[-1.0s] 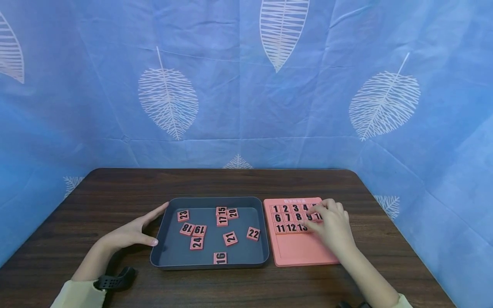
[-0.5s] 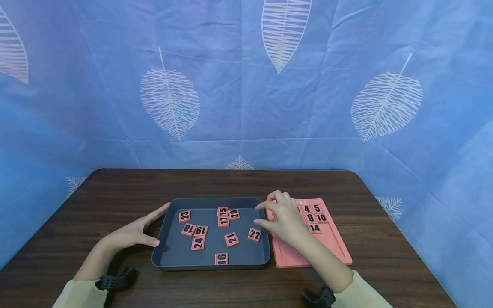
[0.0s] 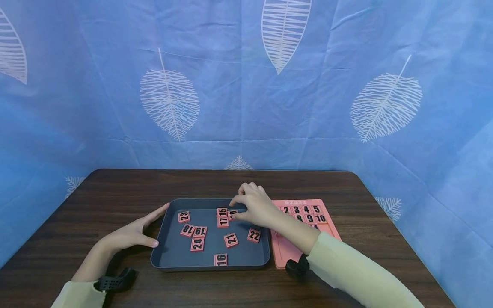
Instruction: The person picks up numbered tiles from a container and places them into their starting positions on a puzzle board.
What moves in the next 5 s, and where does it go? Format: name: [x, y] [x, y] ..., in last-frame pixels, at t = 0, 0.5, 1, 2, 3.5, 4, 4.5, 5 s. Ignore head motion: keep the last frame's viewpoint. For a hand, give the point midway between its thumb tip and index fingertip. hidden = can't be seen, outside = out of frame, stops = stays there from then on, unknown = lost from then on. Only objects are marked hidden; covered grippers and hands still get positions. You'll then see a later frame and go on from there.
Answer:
pink number tile 15: [222, 212] [222, 212] [222, 213] [225, 213] [301, 221] [319, 226] [325, 227] [324, 228]
right hand: [237, 212] [231, 211] [230, 213] [233, 216] [308, 225] [325, 233] [331, 235] [333, 235]

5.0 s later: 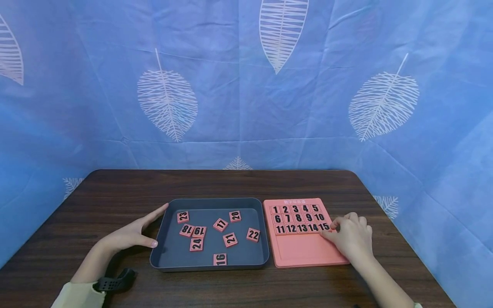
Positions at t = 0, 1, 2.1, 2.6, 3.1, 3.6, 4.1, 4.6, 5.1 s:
pink number tile 16: [220, 260] [220, 260] [220, 260] [220, 260] [221, 256] [239, 238] [273, 229] [286, 238] [285, 241]
right hand: [332, 234] [312, 218] [226, 251] [224, 259] [226, 255] [245, 238] [280, 233] [293, 240] [293, 244]

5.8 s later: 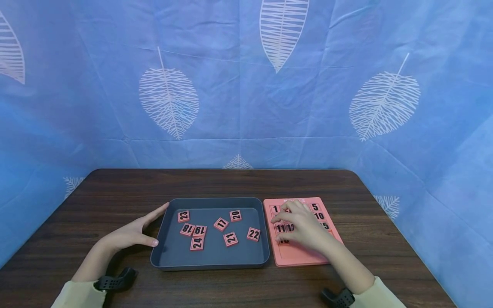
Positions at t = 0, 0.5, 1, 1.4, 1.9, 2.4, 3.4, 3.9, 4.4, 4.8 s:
pink number tile 17: [220, 224] [220, 224] [220, 224] [220, 224] [224, 225] [236, 221] [286, 228] [297, 237] stops
right hand: [278, 233] [248, 222] [231, 222] [228, 223] [231, 224] [245, 222] [293, 230] [305, 237] [303, 239] [299, 238]

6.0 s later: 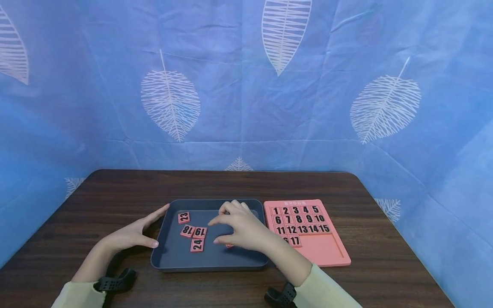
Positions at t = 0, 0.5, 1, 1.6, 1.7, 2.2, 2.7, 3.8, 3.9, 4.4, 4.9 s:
pink number tile 18: [188, 231] [188, 231] [187, 231] [187, 233] [187, 233] [187, 236] [192, 228] [252, 225] [258, 227] [291, 233] [309, 239]
right hand: [217, 234] [198, 227] [189, 231] [191, 234] [191, 235] [193, 236] [201, 230] [260, 231] [266, 233] [298, 240] [315, 246]

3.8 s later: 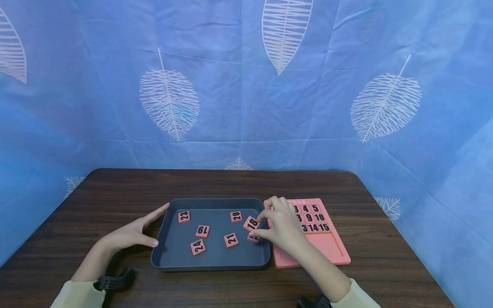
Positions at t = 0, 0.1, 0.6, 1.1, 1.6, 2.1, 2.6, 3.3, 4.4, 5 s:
pink number tile 18: [251, 224] [258, 227] [290, 232] [308, 239] stops
right hand: [260, 230] [266, 232] [297, 239] [315, 246] [315, 246] [311, 237] [273, 224] [223, 226] [207, 231] [211, 231]

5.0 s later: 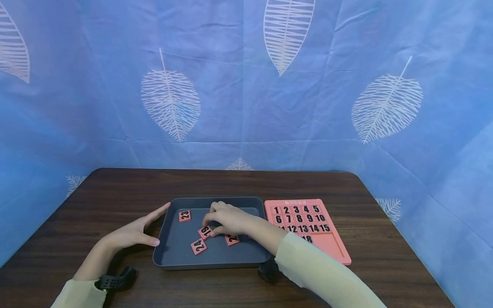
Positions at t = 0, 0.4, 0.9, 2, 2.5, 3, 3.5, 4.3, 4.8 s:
pink number tile 19: [206, 232] [213, 227] [235, 222] [310, 232] [324, 239] stops
right hand: [212, 231] [220, 228] [243, 226] [315, 237] [329, 245] [329, 246] [326, 240] [269, 221] [251, 215]

